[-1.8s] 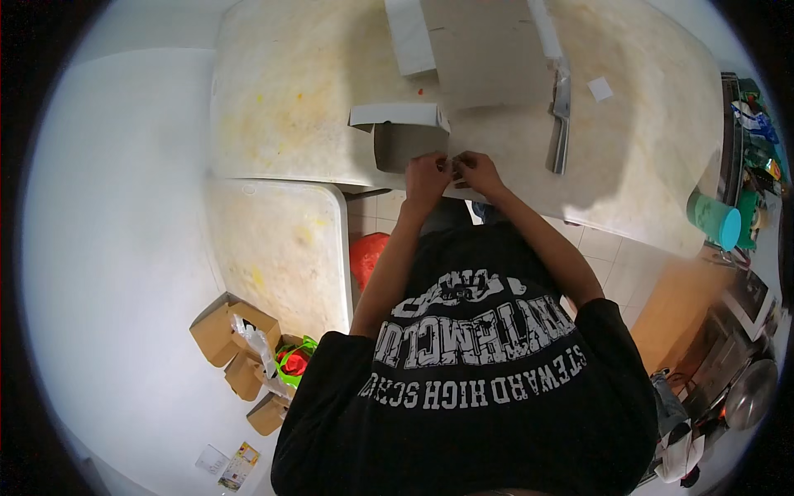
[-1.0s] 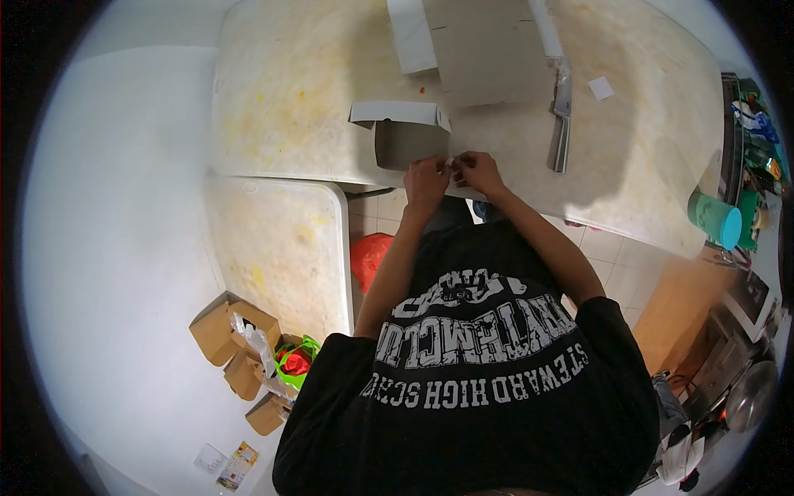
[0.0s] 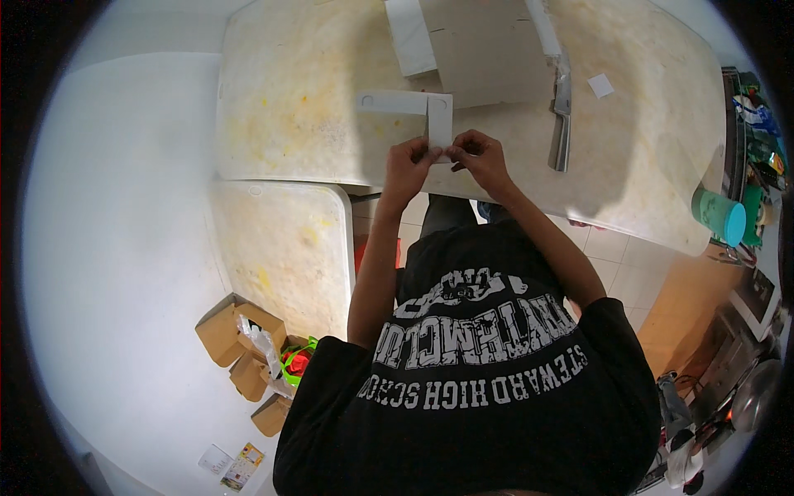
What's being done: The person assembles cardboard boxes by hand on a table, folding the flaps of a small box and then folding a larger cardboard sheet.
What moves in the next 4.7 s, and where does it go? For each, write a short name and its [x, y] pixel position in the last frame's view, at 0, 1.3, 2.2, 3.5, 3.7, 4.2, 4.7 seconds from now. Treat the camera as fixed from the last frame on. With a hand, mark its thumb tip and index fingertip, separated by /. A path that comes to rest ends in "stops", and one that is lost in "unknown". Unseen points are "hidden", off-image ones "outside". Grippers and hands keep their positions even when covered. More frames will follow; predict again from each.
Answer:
small white folding cardboard box with gray-brown interior: [416, 118] [439, 129] [448, 133] [424, 155] [419, 153] [417, 145] [425, 115]
left hand: [438, 153]/[434, 149] [432, 138]/[399, 126] [415, 162]/[382, 133] [414, 181]/[351, 144] [375, 173]/[360, 150] [361, 151]/[381, 141] [374, 131]/[383, 117]
right hand: [448, 147]/[451, 145] [470, 152]/[477, 109] [501, 150]/[493, 106] [470, 162]/[460, 122] [471, 146]/[468, 113] [454, 124]/[451, 97] [465, 111]/[462, 72]

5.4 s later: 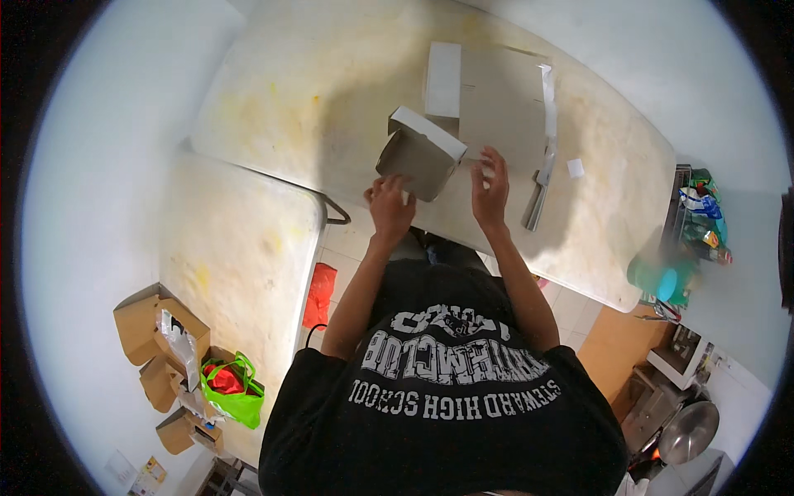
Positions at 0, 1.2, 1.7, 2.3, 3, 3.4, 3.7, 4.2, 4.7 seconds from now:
small white folding cardboard box with gray-brown interior: [419, 154] [405, 159] [395, 179] [405, 190] [413, 179] [398, 189] [393, 197] [390, 199] [387, 201]
left hand: [409, 192]/[404, 171] [427, 206]/[431, 189] [430, 195]/[439, 178] [435, 181]/[440, 178] [442, 177]/[445, 175] [430, 180]/[435, 177] [428, 190]/[433, 186] [433, 192]/[429, 190] [431, 190]/[431, 195]
right hand: [472, 161]/[483, 143] [444, 201]/[448, 190] [445, 198]/[449, 190] [457, 193]/[458, 186] [460, 187]/[458, 180] [450, 194]/[450, 186] [447, 199]/[448, 192] [444, 203]/[444, 197] [442, 202]/[442, 197]

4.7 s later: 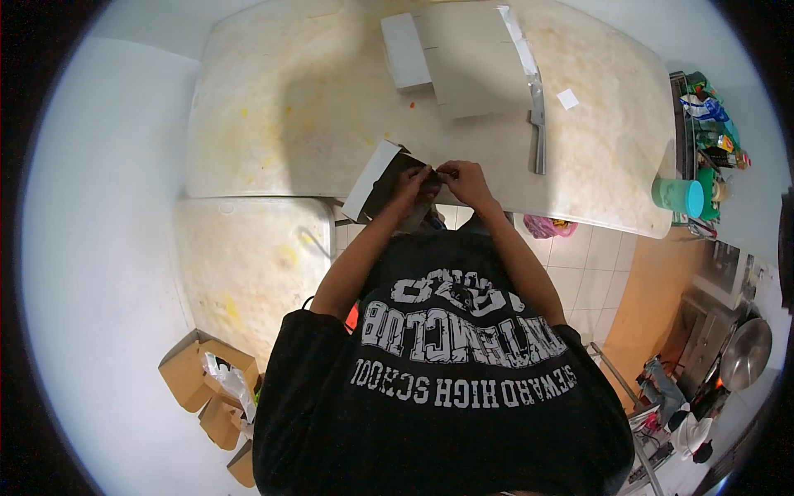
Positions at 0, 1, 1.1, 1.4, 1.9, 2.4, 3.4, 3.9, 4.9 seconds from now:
small white folding cardboard box with gray-brown interior: [387, 186] [383, 183] [385, 180] [385, 176] [387, 178] [398, 172] [412, 165] [414, 170] [426, 182]
left hand: [428, 163]/[430, 168] [436, 165]/[432, 172] [440, 167]/[438, 174] [434, 167]/[437, 175] [438, 165]/[438, 169] [429, 158]/[434, 155] [437, 145]/[443, 141] [436, 147]/[439, 141] [425, 142]/[425, 145]
right hand: [441, 171]/[440, 167] [442, 166]/[440, 159] [445, 164]/[443, 158] [443, 164]/[442, 160] [447, 165]/[452, 161] [451, 166]/[455, 160] [464, 156]/[464, 148] [452, 157]/[454, 151] [452, 145]/[444, 141]

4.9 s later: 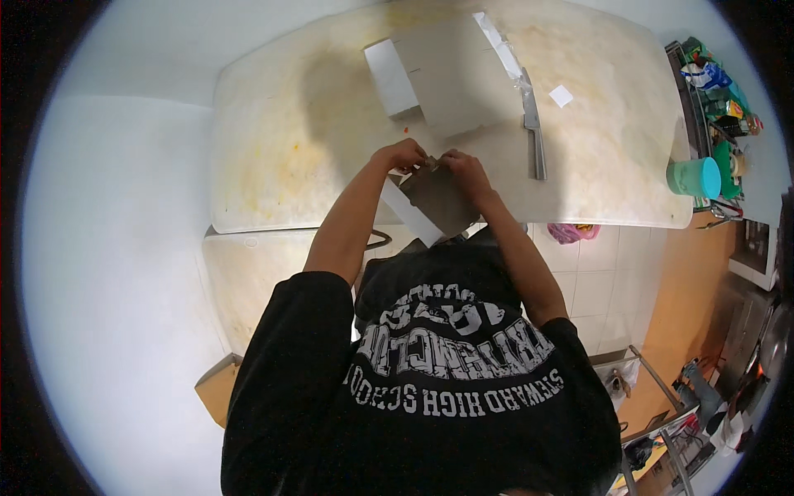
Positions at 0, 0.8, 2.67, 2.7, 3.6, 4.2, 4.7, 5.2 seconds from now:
small white folding cardboard box with gray-brown interior: [431, 202] [423, 209] [439, 193] [439, 194] [462, 107] [462, 104] [472, 109] [478, 96]
left hand: [424, 163]/[425, 166] [422, 172]/[419, 177] [417, 163]/[416, 158] [418, 165]/[416, 159] [431, 80]/[431, 65] [432, 75]/[437, 65] [431, 91]/[435, 82] [430, 94]/[434, 92]
right hand: [449, 163]/[441, 160] [438, 174]/[429, 167] [420, 160]/[426, 162] [421, 161]/[426, 164] [435, 81]/[435, 83] [436, 75]/[438, 79] [445, 85]/[447, 88] [452, 66]/[455, 77]

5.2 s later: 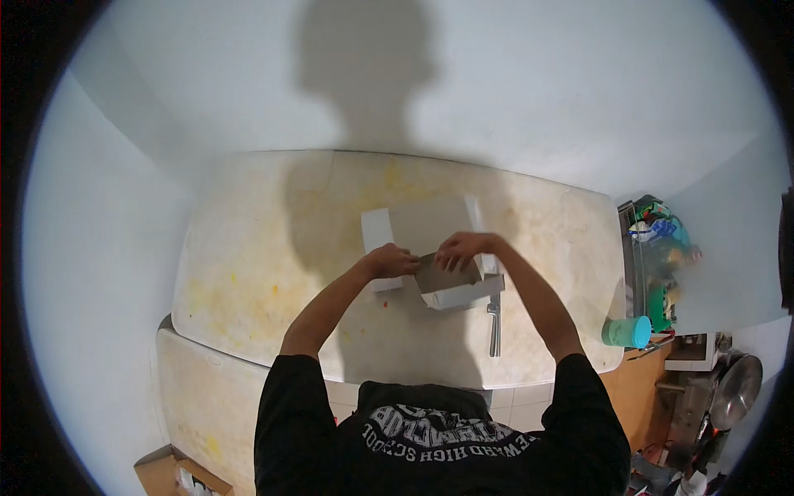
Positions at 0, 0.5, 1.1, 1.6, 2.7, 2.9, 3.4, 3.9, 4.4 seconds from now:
small white folding cardboard box with gray-brown interior: [453, 279] [453, 259] [441, 247] [437, 245] [429, 242] [436, 243] [435, 245] [429, 237] [427, 236]
left hand: [409, 268]/[413, 265] [414, 277]/[414, 272] [414, 278]/[416, 275] [417, 276]/[413, 279] [416, 280]/[414, 277] [414, 286]/[415, 281] [411, 286]/[413, 283] [408, 277]/[412, 273] [404, 277]/[408, 269]
right hand: [439, 252]/[437, 259] [429, 302]/[429, 292] [430, 286]/[430, 282] [430, 287]/[424, 276] [426, 283]/[424, 279] [429, 283]/[425, 277] [426, 285]/[422, 280] [426, 277]/[420, 272] [419, 274]/[416, 269]

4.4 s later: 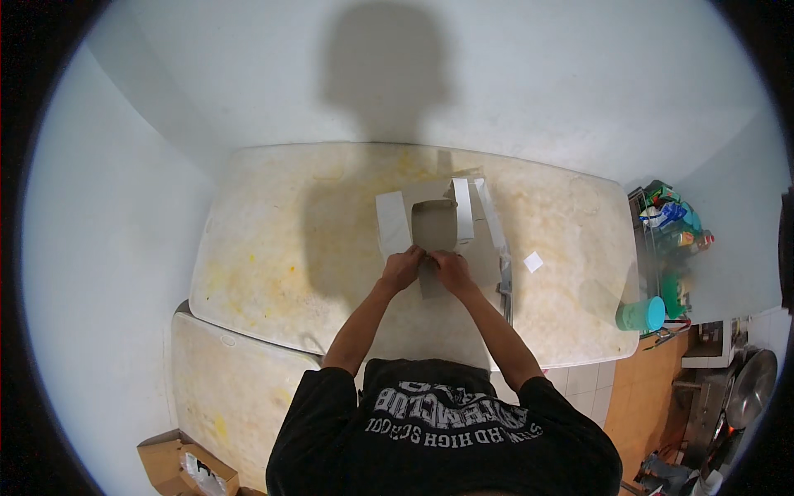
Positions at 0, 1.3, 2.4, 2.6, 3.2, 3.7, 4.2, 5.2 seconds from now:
left hand: [419, 260]/[422, 252] [410, 248]/[408, 241] [428, 268]/[424, 257] [424, 266]/[423, 257] [431, 260]/[429, 256] [427, 259]/[429, 256] [425, 260]/[427, 253] [429, 273]/[430, 267]
right hand: [434, 257]/[431, 252] [448, 268]/[447, 263] [437, 262]/[434, 258] [434, 260]/[433, 258] [436, 251]/[437, 253] [437, 250]/[437, 248] [433, 250]/[430, 244] [438, 258]/[432, 251]

